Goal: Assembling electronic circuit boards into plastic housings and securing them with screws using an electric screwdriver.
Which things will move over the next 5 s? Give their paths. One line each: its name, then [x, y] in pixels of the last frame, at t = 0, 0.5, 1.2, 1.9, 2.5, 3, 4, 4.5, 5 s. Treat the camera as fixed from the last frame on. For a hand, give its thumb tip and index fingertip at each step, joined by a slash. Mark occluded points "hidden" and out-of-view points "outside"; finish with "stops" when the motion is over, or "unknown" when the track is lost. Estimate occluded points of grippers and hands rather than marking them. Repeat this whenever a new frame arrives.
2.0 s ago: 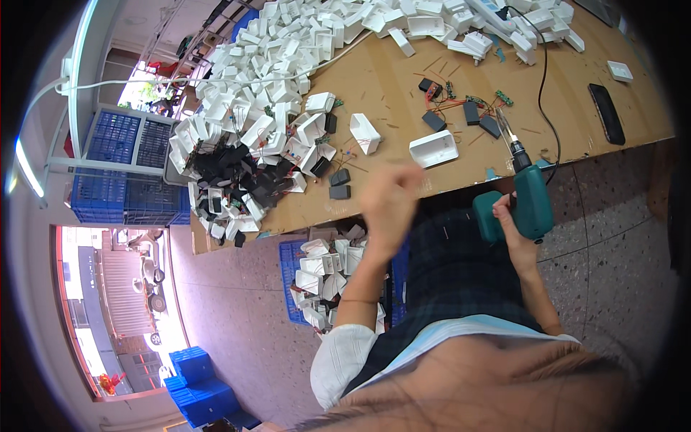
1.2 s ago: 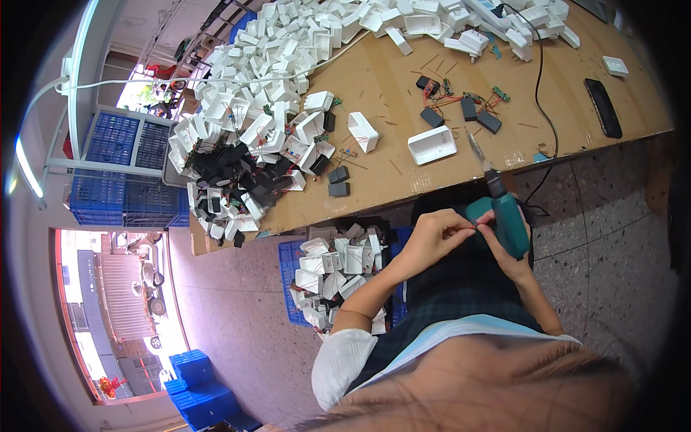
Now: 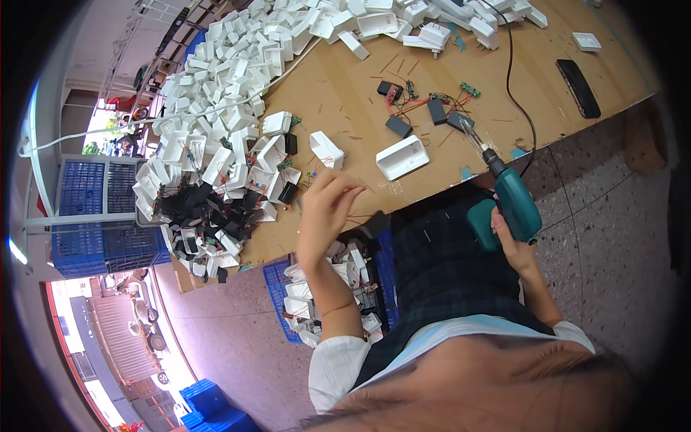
teal electric soldering gun: [514, 201] [494, 210] [474, 204] [474, 199] [472, 199] [473, 200] [472, 200] [481, 202] [505, 215]
short red wire: [369, 190] hidden hidden hidden hidden hidden hidden hidden [408, 155]
left hand: [361, 191]/[360, 184] [415, 175]/[412, 172] [411, 161]/[406, 159] [410, 160]/[406, 159] [411, 159]/[407, 158] [411, 159]/[406, 157] [410, 158]/[406, 157] [411, 157]/[407, 158] [406, 177]/[397, 170]
right hand: [492, 215]/[497, 200] [482, 227]/[486, 202] [466, 219]/[473, 199] [467, 212]/[471, 198] [463, 216]/[471, 204] [465, 213]/[470, 204] [465, 213]/[470, 200] [469, 220]/[474, 206] [491, 230]/[494, 215]

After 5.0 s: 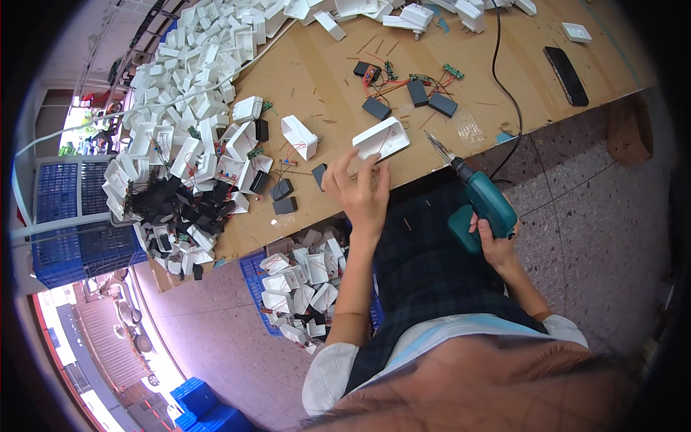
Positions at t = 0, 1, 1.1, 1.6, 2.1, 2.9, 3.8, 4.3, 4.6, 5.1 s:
teal electric soldering gun: [489, 202] [485, 198] [484, 198] [486, 196] [484, 197] [475, 189] [482, 193] [471, 187] [466, 179] [466, 177]
white plastic housing: [381, 140] [381, 140] [381, 140] [381, 140] [377, 139] [393, 129] [389, 133] [393, 131] stops
short red wire: hidden [395, 170] [395, 169] [385, 155] [375, 142] hidden [391, 138] hidden hidden hidden
left hand: [383, 163]/[373, 156] [371, 170]/[374, 156] [373, 173]/[380, 159] [401, 171]/[400, 163] [375, 152]/[369, 147] [397, 145]/[394, 139] [391, 156]/[386, 152] [400, 139]/[396, 140] stops
right hand: [474, 217]/[477, 202] [477, 211]/[480, 192] [476, 211]/[479, 192] [476, 210]/[479, 194] [474, 213]/[476, 194] [470, 201]/[473, 183] [471, 209]/[475, 187] [465, 200]/[468, 184] [460, 195]/[463, 180] [459, 192]/[464, 181]

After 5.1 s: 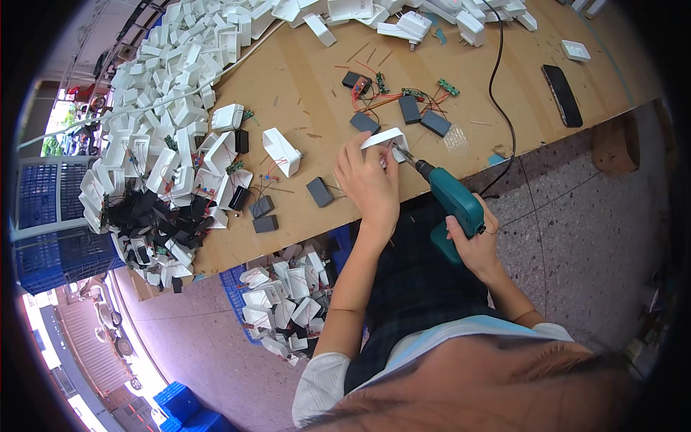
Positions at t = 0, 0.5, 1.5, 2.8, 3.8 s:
teal electric soldering gun: [456, 199] [457, 197] [461, 196] [458, 198] [499, 206]
right hand: [448, 214]/[453, 202] [444, 218]/[450, 207] [452, 210]/[449, 209] [445, 215]/[448, 201] [484, 222]/[479, 209]

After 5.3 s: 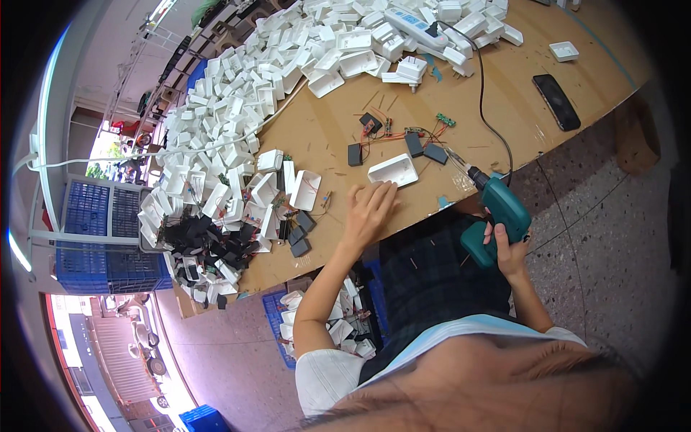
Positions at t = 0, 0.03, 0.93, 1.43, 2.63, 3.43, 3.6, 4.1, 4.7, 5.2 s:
teal electric soldering gun: [505, 207] [506, 207] [519, 203] [504, 210] [468, 220] [477, 234] [473, 234] [459, 219] [462, 215] [463, 215]
dark gray rectangular block: hidden hidden hidden [322, 218] [360, 216] stops
bunch of wired circuit boards and black blocks: [417, 140] [417, 140] [379, 128] [372, 135] stops
left hand: [392, 199]/[396, 186] [392, 196]/[395, 183] [329, 137]/[324, 137] [364, 195]/[361, 194] [430, 223]/[426, 220] [399, 183]/[392, 181] [404, 179]/[397, 178] stops
right hand: [492, 222]/[490, 218] [494, 222]/[491, 217] [509, 218]/[501, 203] [493, 226]/[487, 214] [443, 224]/[456, 210] [466, 244]/[470, 224] [458, 247]/[463, 226] [449, 233]/[453, 213] [448, 230]/[450, 220] [450, 228]/[453, 219]

